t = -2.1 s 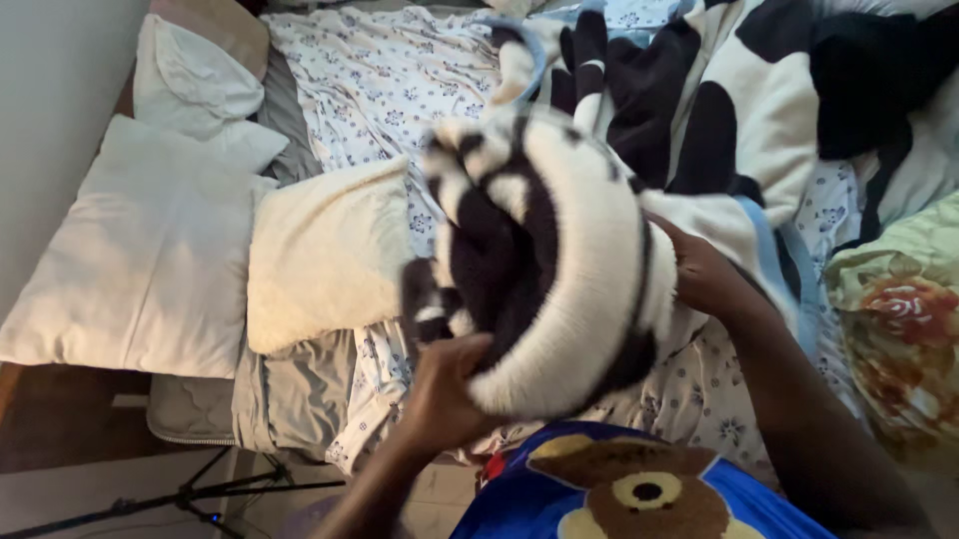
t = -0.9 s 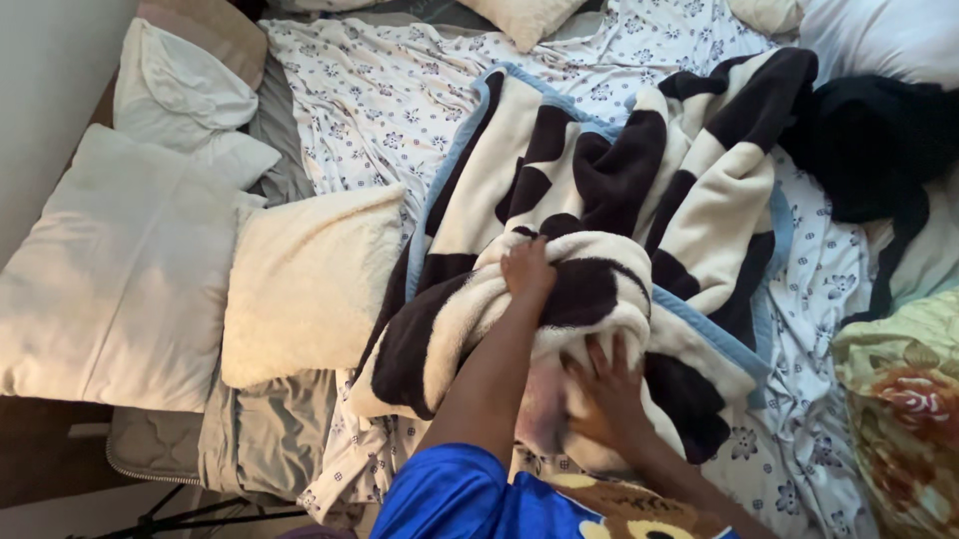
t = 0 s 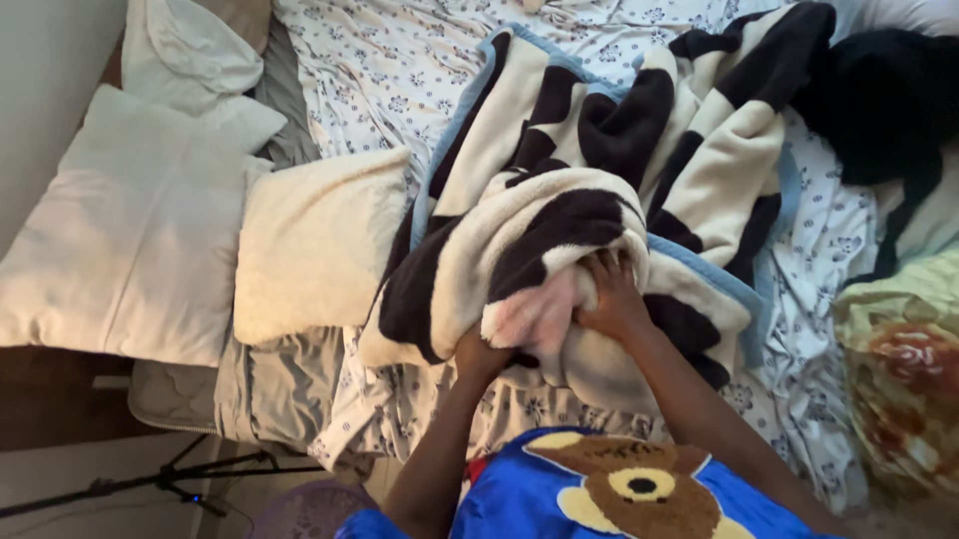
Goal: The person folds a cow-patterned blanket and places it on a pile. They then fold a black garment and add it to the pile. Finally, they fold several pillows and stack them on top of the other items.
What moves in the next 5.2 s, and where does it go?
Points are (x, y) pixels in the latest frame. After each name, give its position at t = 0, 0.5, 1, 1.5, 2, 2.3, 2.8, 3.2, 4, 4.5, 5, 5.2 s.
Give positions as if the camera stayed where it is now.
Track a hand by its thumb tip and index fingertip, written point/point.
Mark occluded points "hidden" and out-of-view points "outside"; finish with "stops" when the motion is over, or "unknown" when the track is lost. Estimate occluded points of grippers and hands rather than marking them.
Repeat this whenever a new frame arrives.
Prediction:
cow-patterned blanket: (584, 225) (587, 248) (603, 249) (601, 238) (602, 246) (596, 246) (595, 245) (599, 244) (600, 245) (624, 289) (583, 302) (563, 281)
left hand: (519, 343)/(503, 328) (558, 421)/(543, 366) (602, 215)/(585, 164) (567, 284)/(554, 229) (569, 285)/(559, 231) (577, 309)/(565, 240) (549, 362)/(555, 299) (537, 342)/(551, 300) (538, 346)/(538, 313) (488, 350)/(497, 327) (457, 225)/(452, 191) (559, 269)/(522, 230)
right hand: (574, 312)/(586, 253) (646, 348)/(665, 260) (648, 301)/(689, 237) (586, 372)/(608, 306) (653, 354)/(708, 293) (654, 350)/(712, 289) (659, 377)/(703, 294) (639, 418)/(676, 342) (685, 381)/(695, 355) (811, 399)/(828, 365) (718, 297)/(740, 255) (645, 249)/(662, 220)

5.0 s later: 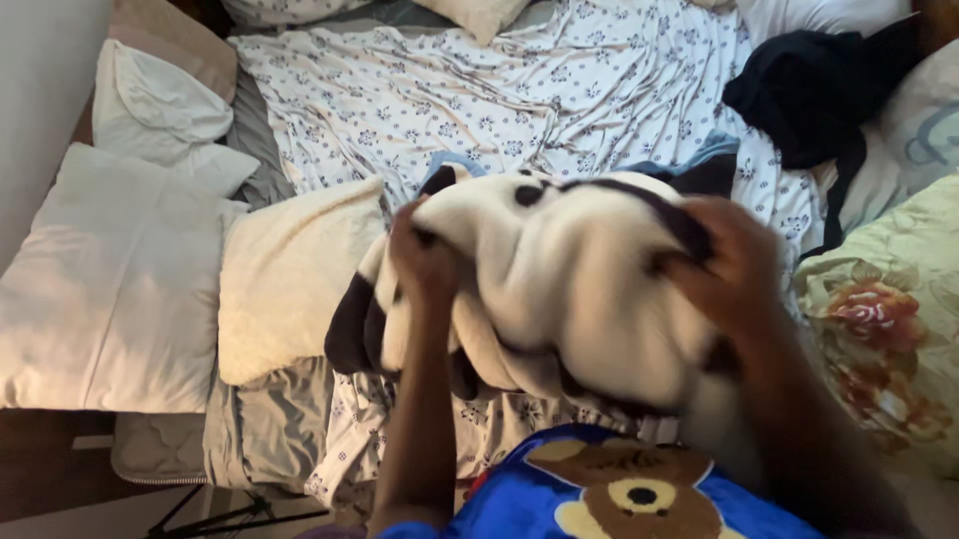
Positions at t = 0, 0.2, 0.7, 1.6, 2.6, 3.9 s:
cow-patterned blanket: (554, 284) (540, 279) (543, 278) (546, 264) (527, 251) (514, 223)
left hand: (432, 235)/(424, 204) (534, 268)/(495, 236) (540, 282)/(505, 242) (546, 266)/(505, 226) (526, 221)/(502, 191) (516, 220)/(503, 197)
right hand: (670, 259)/(680, 218) (610, 238)/(620, 209) (628, 261)/(656, 222) (588, 260)/(622, 214) (623, 203)/(671, 190) (524, 180)/(522, 158)

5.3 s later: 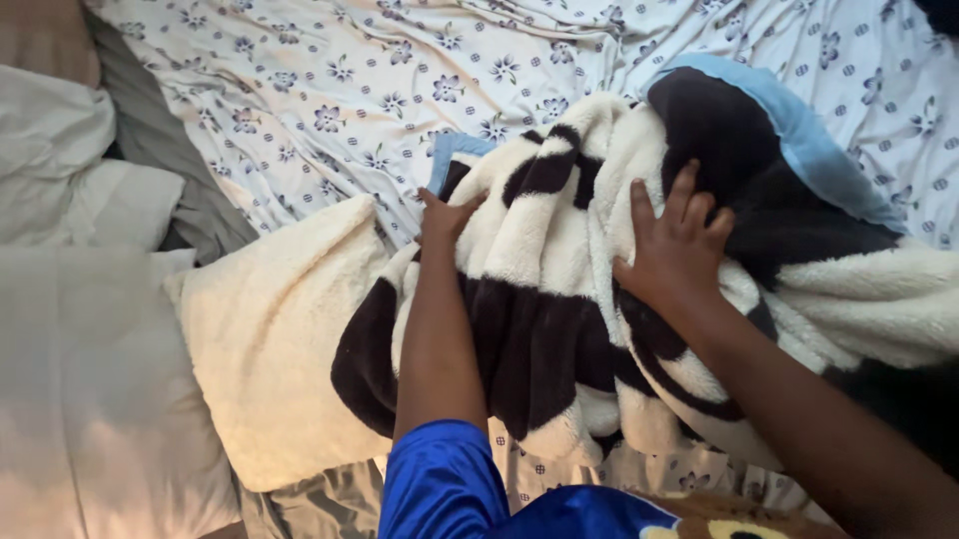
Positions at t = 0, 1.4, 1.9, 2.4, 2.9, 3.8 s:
cow-patterned blanket: (614, 277) outside outside outside outside outside
left hand: (487, 195)/(414, 191) (595, 526)/(536, 486) outside outside outside outside
right hand: (622, 256)/(642, 180) (823, 478)/(859, 407) outside outside outside outside

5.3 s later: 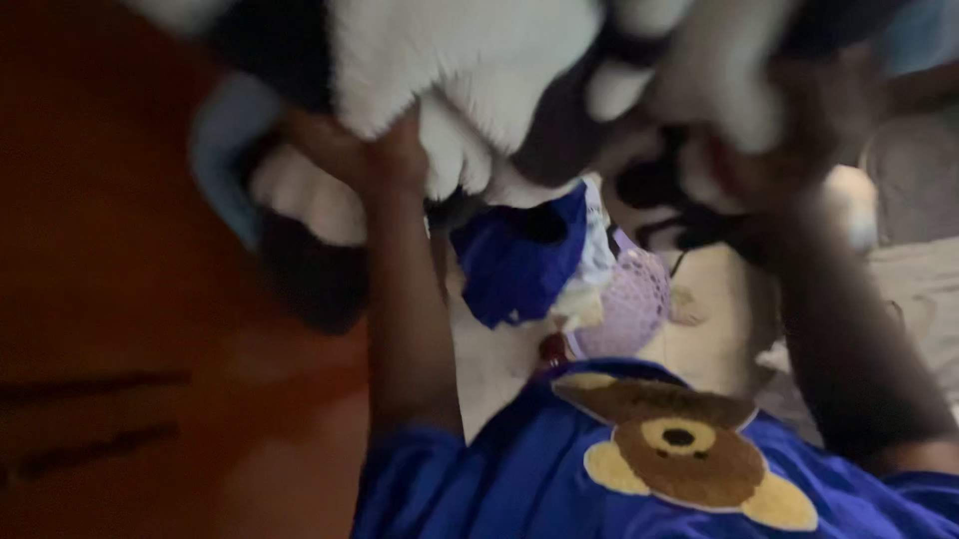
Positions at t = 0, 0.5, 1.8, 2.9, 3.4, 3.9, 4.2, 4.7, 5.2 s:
cow-patterned blanket: (502, 97) (545, 114) (529, 133) (529, 133) (529, 133) hidden hidden hidden hidden
left hand: (437, 114)/(395, 91) (489, 159)/(465, 144) (679, 244)/(671, 167) (854, 450)/(919, 392) (957, 443)/outside outside outside outside outside
right hand: (666, 140)/(682, 99) (573, 141)/(581, 89) (709, 281)/(752, 256) outside outside outside outside outside outside

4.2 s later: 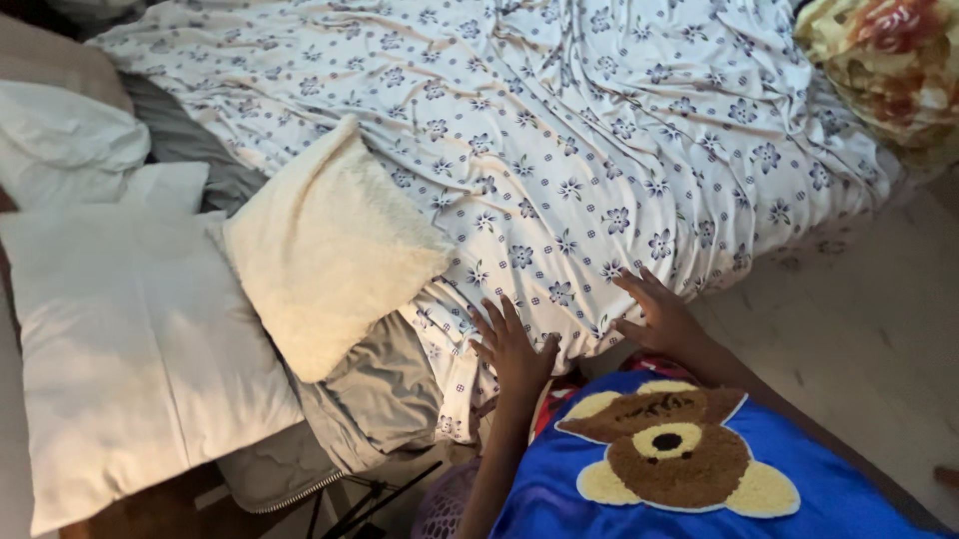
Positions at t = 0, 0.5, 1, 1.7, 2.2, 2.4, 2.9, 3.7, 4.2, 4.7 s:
black garment: hidden hidden outside outside outside outside outside (673, 119) (662, 107) (660, 132)
left hand: (558, 340)/(503, 301) (613, 269)/(563, 225) (673, 194)/(626, 149) (648, 110)/(612, 65) (651, 115)/(608, 85) (651, 111)/(608, 82) (643, 107)/(601, 83) (632, 121)/(614, 100) (635, 123)/(618, 100) (638, 101)/(618, 89)
right hand: (617, 326)/(617, 279) (681, 263)/(684, 223) (719, 183)/(723, 146) (666, 84)/(673, 35) (662, 97)/(663, 49) (658, 47)/(666, 21) outside (657, 155)/(644, 140) (680, 46)/outside (686, 114)/(686, 95)

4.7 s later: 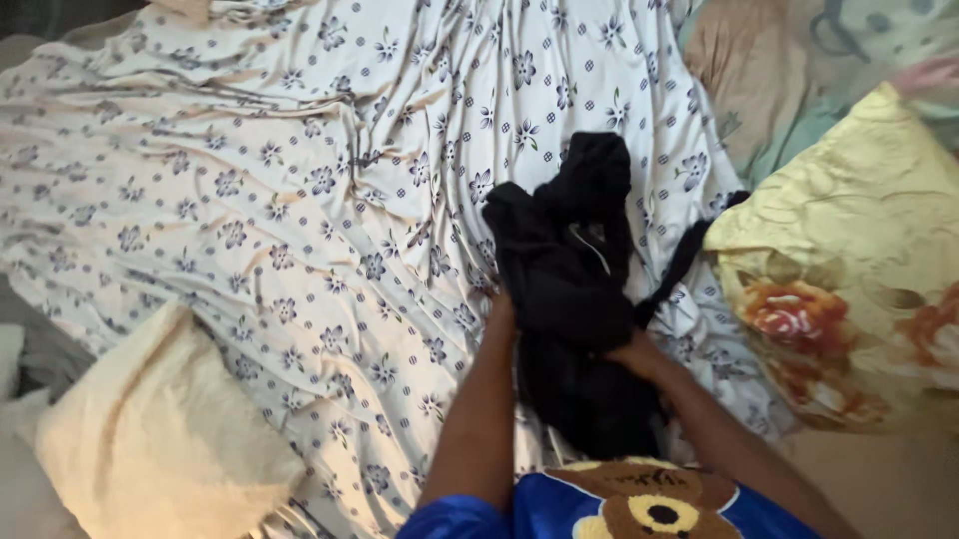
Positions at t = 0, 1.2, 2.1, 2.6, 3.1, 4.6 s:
black garment: (572, 299) (584, 429) (556, 483) (616, 458) (610, 434) (563, 448)
left hand: (544, 300)/(525, 271) (553, 481)/(576, 447) outside/(604, 502) outside/(625, 527) outside outside
right hand: (592, 353)/(596, 313) outside/(655, 485) outside outside/(596, 512) (611, 452)/(582, 445) (569, 516)/(535, 450)

